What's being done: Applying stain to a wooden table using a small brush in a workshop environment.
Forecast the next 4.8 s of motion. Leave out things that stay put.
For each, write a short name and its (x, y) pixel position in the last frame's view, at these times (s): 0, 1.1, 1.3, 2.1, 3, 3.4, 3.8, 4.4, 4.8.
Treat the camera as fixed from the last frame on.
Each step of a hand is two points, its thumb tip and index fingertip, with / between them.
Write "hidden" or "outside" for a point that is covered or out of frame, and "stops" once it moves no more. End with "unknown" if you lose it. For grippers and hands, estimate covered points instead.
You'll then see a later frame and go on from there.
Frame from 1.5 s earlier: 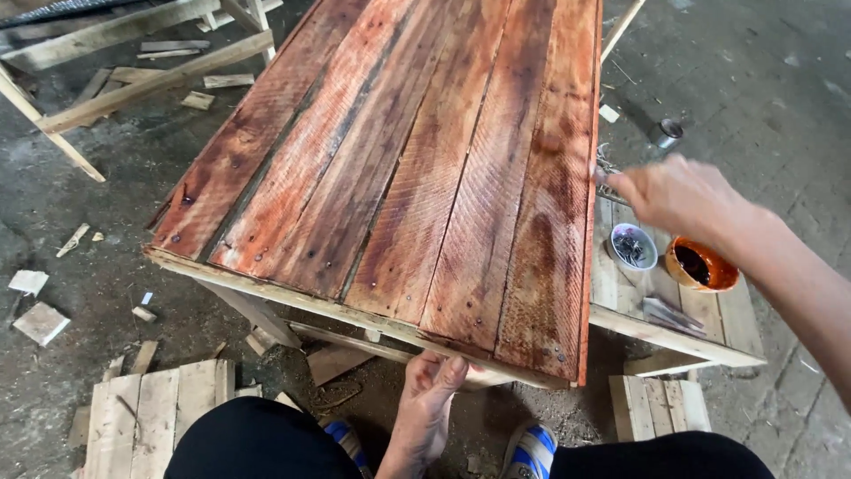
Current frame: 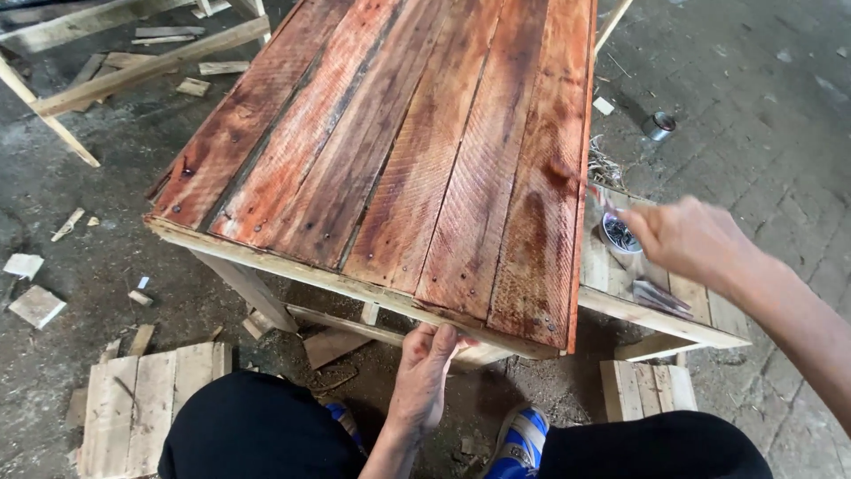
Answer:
stain-covered toothbrush: (598, 197) (591, 162) (585, 263) (566, 251) (798, 254) (822, 272) (795, 261) (735, 274) (741, 273)
metal spoon: hidden hidden hidden hidden (673, 247) (673, 247) (680, 245) (696, 246) (696, 243)
left hand: (449, 332)/(450, 349) (448, 325)/(454, 344) (448, 326)/(449, 352) (449, 324)/(428, 358) (494, 366)/(479, 350) (666, 281)/(645, 264) (679, 244)/(671, 238) (689, 262)/(706, 254) (688, 259)/(705, 252)
right hand: (621, 209)/(650, 243) (610, 181)/(635, 225) (623, 282)/(637, 294) (607, 278)/(633, 305) (799, 279)/(783, 301) (794, 305)/(791, 302) (776, 299)/(772, 300) (736, 303)/(740, 303) (742, 305)/(747, 305)

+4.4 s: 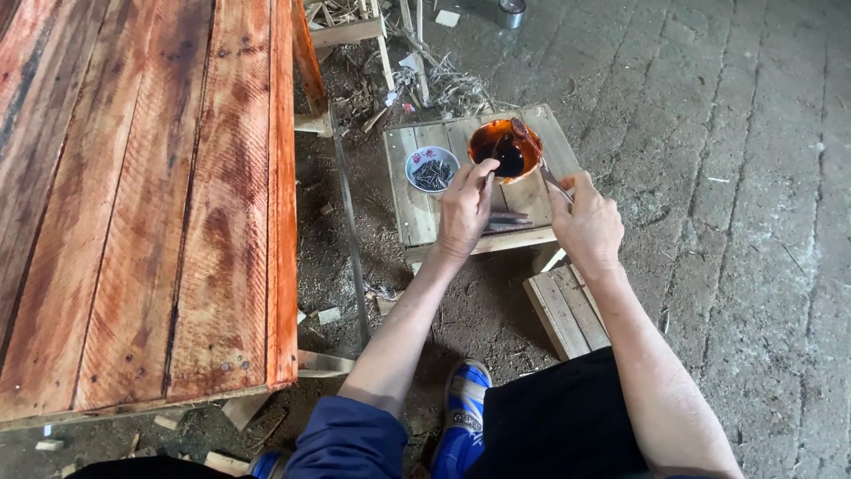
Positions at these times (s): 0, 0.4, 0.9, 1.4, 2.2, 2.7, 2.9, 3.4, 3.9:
stain-covered toothbrush: (543, 165) (543, 163) (533, 173) (529, 162) (538, 168) (529, 178) (545, 172) (534, 182) (534, 192)
metal spoon: (493, 154) (489, 153) (471, 163) (470, 157) (475, 164) (461, 151) (460, 149) (462, 154) (470, 151)
left hand: (492, 176)/(499, 162) (486, 174)/(494, 161) (463, 162)/(468, 157) (461, 162)/(466, 155) (464, 165)/(467, 158) (452, 155)/(456, 147) (449, 154)/(454, 146) (455, 159)/(458, 150) (458, 158)/(461, 150)
right hand: (553, 195)/(561, 191) (556, 195)/(564, 192) (545, 197)/(549, 195) (534, 197)/(539, 197) (546, 196)/(537, 202) (543, 211)/(549, 210) (554, 208)/(560, 210) (550, 216)/(553, 218) (555, 219)/(553, 231)

